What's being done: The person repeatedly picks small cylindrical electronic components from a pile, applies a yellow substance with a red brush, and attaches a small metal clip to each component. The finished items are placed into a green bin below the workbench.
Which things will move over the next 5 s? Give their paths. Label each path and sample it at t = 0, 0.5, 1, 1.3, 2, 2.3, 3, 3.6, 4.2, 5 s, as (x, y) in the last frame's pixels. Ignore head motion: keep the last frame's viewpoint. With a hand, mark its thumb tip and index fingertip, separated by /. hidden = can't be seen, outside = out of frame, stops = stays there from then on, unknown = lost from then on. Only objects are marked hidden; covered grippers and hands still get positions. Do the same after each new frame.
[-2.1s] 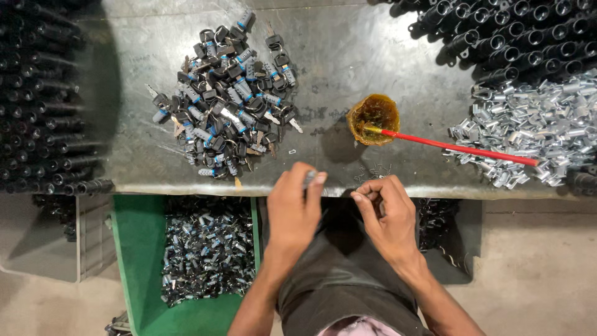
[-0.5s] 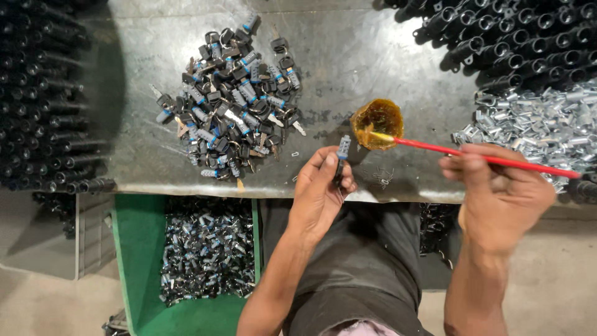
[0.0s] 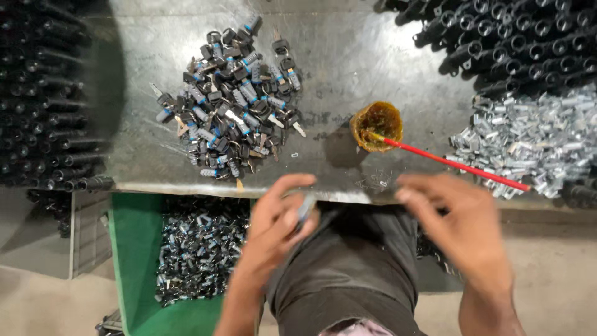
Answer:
lock cylinder with black key: (292, 77) (292, 77) (311, 113) (303, 107) (303, 107) (303, 107) (303, 107) hidden hidden hidden
lock cylinder with black key: (252, 26) (252, 26) (252, 26) (257, 2) (264, 56) (260, 69) (265, 147) (356, 80) hidden hidden
black-headed keys: hidden hidden hidden hidden hidden hidden hidden (392, 133) (504, 247) hidden
left hand: (295, 211)/(312, 181) (268, 98)/(284, 81) (313, 120)/(309, 105) (260, 1)/outside (261, 81)/(260, 70) (257, 73)/(255, 64) (259, 149)/(271, 141) (397, 94)/(392, 88) outside (244, 168)/(255, 155)
right hand: (407, 195)/(406, 180) (350, 209)/(345, 192) (364, 219)/(370, 219) (359, 223)/(366, 226) (352, 233)/(354, 230) (351, 236)/(354, 233) (285, 187)/(285, 182) (395, 157)/(396, 145) (594, 259)/(596, 245) outside

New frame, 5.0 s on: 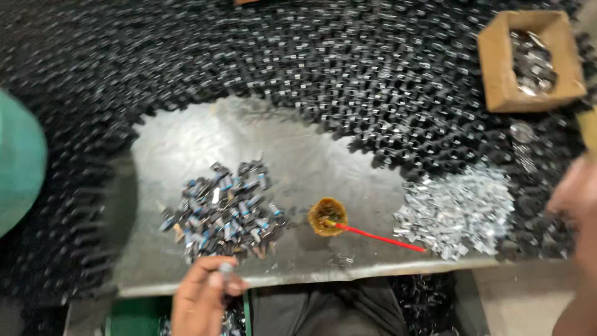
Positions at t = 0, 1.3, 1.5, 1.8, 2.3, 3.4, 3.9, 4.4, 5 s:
red-handled brush: (375, 236) (375, 236) (375, 236) (375, 236) (375, 236) (375, 236) (375, 236) (381, 237) (364, 218)
lock cylinder with black key: (226, 271) (164, 268) hidden hidden hidden (275, 283) (284, 291) (303, 238) hidden
left hand: (224, 269)/(232, 256) (163, 276)/(172, 269) (169, 260)/(177, 255) (176, 251)/(183, 246) (161, 218)/(167, 213) (271, 293)/(276, 280) (277, 300)/(284, 287) (293, 245)/(298, 241) (217, 331)/(218, 321)
right hand: (497, 215)/(503, 210) (304, 319)/(306, 317) (236, 285)/(228, 252) (196, 195)/(196, 175) (240, 232)/(244, 223) (286, 292)/(289, 286) (335, 273)/(345, 247) (385, 232)/(383, 227) (329, 279)/(323, 262)

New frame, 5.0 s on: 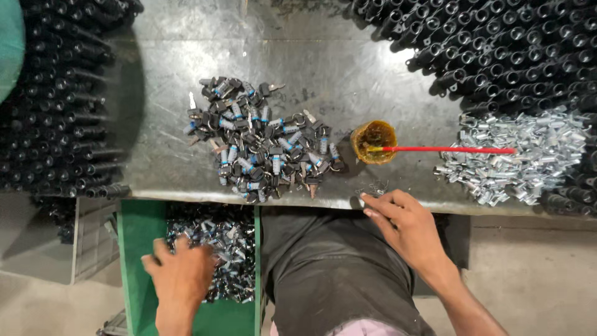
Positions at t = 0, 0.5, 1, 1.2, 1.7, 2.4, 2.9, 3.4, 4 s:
lock cylinder with black key: (334, 152) (334, 152) (317, 174) (308, 186) (323, 218) (318, 218) (333, 203) (334, 209) (343, 213)
left hand: (247, 248)/(247, 238) (314, 185)/(310, 168) (338, 164)/(331, 156) (315, 193)/(312, 189) (320, 216)/(310, 222) (339, 221)/(337, 224) (341, 200)/(333, 202) (327, 215)/(333, 205) (336, 218)/(344, 211)
right hand: (369, 214)/(365, 196) (354, 218)/(348, 197) (359, 216)/(352, 201) (359, 217)/(357, 209) (348, 210)/(352, 204) (348, 224)/(352, 220) (351, 210)/(355, 207) (346, 218)/(351, 213) (350, 221)/(356, 215)

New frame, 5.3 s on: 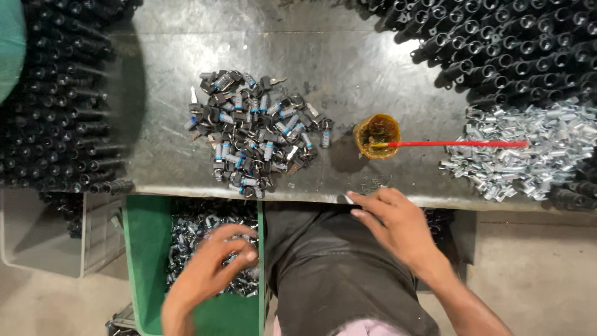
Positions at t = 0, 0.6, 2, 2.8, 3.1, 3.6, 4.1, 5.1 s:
red-handled brush: (448, 144) (448, 144) (448, 144) (448, 144) (457, 148) (468, 172) (454, 122) (454, 122)
lock cylinder with black key: (326, 136) (315, 144) (334, 208) (334, 191) (355, 175) (354, 181) hidden hidden
left hand: (255, 249)/(255, 243) (312, 152)/(303, 145) (328, 217)/(335, 205) (329, 202)/(332, 190) (346, 182)/(351, 177) (338, 189)/(349, 182) (282, 213)/(274, 209) (320, 207)/(327, 194)
right hand: (356, 211)/(353, 190) (340, 209)/(339, 203) (343, 217)/(347, 212) (417, 154)/(435, 128) (444, 147)/(448, 138) (445, 166)/(446, 161) (355, 209)/(352, 187) (345, 211)/(350, 207)

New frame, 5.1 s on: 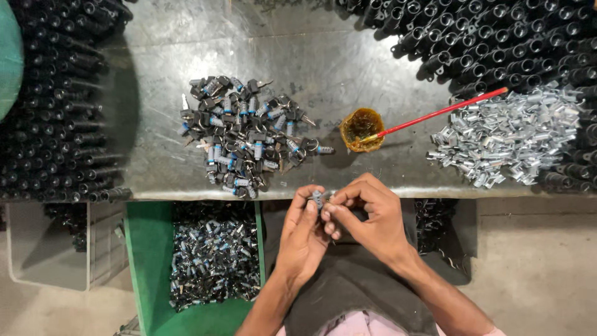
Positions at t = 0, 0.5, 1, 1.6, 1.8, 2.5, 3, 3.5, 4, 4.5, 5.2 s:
red-handled brush: (434, 114) (434, 114) (447, 134) (460, 162) (436, 121) (436, 121) (436, 121) (436, 121) (429, 125) (455, 165) (434, 123)
lock cylinder with black key: (318, 199) (328, 204) (330, 193) (345, 172) (288, 228) hidden hidden hidden hidden hidden hidden
lock cylinder with black key: (323, 149) (323, 149) (323, 149) (323, 149) (323, 149) (320, 152) (324, 210) (321, 212) (329, 197) (334, 165) hidden
left hand: (312, 203)/(318, 191) (318, 206)/(332, 201) (324, 199)/(324, 188) (329, 180)/(338, 172) (284, 227)/(299, 213) (317, 158)/(314, 146) (312, 206)/(326, 200) (309, 206)/(329, 206) (325, 204)/(328, 194) (323, 172)/(333, 169) (240, 232)/(230, 232)
right hand: (336, 206)/(340, 203) (335, 214)/(344, 196) (418, 131)/(420, 121) (423, 146)/(424, 139) (386, 176)/(386, 166) (347, 205)/(345, 184) (341, 215)/(345, 210) (336, 218)/(343, 211) (404, 139)/(413, 127) (440, 156)/(437, 154) (363, 206)/(360, 190)

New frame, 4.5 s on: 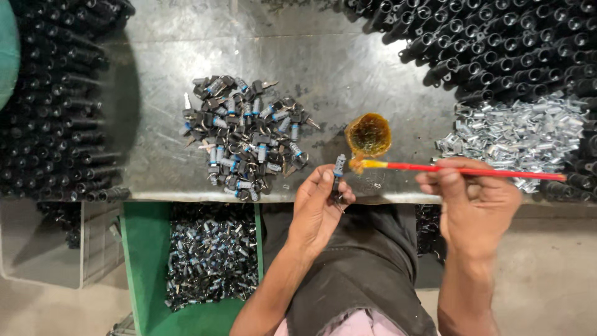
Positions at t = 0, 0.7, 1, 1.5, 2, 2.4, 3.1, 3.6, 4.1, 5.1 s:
red-handled brush: (461, 171) (440, 129) (440, 129) (440, 129) (440, 129) (440, 129) (440, 129) (441, 143) (454, 169) (445, 123)
lock cylinder with black key: (295, 131) (295, 131) (298, 159) (302, 205) (336, 204) (340, 208) (345, 211) (335, 196) (346, 170) hidden
left hand: (327, 174)/(336, 171) (241, 233)/(230, 232) (307, 135)/(291, 128) (296, 195)/(311, 194) (328, 211)/(335, 200) (330, 211)/(340, 204) (335, 213)/(346, 208) (326, 205)/(328, 193) (332, 179)/(341, 175) (314, 157)/(308, 144)
right hand: (444, 162)/(441, 159) (364, 209)/(361, 192) (355, 208)/(358, 187) (359, 215)/(357, 208) (344, 213)/(348, 207) (349, 214)/(351, 209) (349, 218)/(362, 207) (423, 143)/(427, 131) (449, 166)/(447, 161) (360, 206)/(351, 192)

